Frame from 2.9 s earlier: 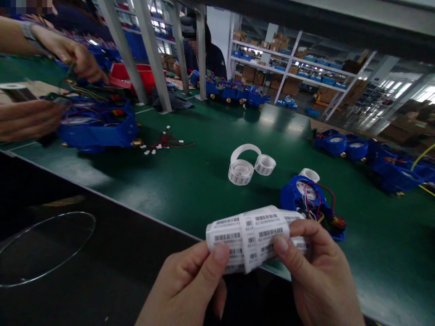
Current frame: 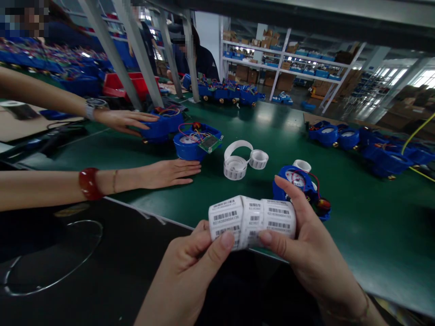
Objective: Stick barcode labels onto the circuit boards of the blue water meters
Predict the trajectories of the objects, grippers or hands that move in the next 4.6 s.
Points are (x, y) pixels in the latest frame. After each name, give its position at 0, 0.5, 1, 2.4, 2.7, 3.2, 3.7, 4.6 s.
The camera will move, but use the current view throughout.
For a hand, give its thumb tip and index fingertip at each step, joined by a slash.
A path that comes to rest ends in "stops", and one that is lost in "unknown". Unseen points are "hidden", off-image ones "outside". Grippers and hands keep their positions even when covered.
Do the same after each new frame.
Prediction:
bunch of barcode label sheets: (250, 223) (241, 221) (225, 214) (217, 202) stops
left hand: (231, 238)/(239, 224) (221, 227)/(232, 219) (214, 222)/(220, 221) (211, 214)/(216, 214) (215, 212)/(218, 214) (216, 214)/(220, 207) stops
right hand: (258, 236)/(274, 183) (248, 227)/(262, 189) (219, 228)/(248, 185) (232, 214)/(221, 212) (228, 213)/(220, 207) (232, 216)/(221, 213) (230, 216)/(222, 217) (232, 217)/(220, 213)

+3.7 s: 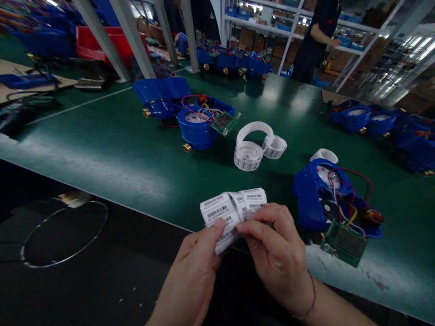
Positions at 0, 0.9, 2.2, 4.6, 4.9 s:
bunch of barcode label sheets: (231, 214) (231, 211) (229, 206) (241, 164) (241, 164)
green circuit board with display: (345, 244) (345, 244) (345, 244) (345, 244) (348, 225)
left hand: (231, 225)/(234, 213) (232, 228)/(235, 218) (231, 219)/(239, 209) (273, 211)/(286, 200) (312, 211)/(350, 215)
right hand: (249, 228)/(239, 231) (252, 230)/(237, 226) (244, 224)/(238, 228) outside outside

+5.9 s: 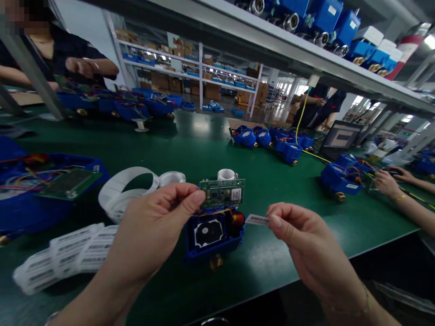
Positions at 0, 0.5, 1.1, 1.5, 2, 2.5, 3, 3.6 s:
single barcode label: (258, 220) (259, 222) (253, 231) (249, 233) (248, 234) (235, 262) (227, 254) (226, 251)
green circuit board with display: (222, 192) (232, 195) (243, 202) (240, 204) (242, 204) (228, 172) stops
left hand: (204, 195)/(203, 197) (217, 181)/(212, 182) (227, 190)/(227, 177) (222, 173)/(225, 154) (231, 189)/(229, 180) (211, 173)/(213, 177) stops
right hand: (269, 221)/(271, 226) (258, 213)/(267, 217) (254, 226)/(263, 224) (250, 229)/(259, 227) (248, 230)/(259, 229) (244, 257)/(244, 266) (242, 254)/(238, 261) (239, 250)/(237, 254)

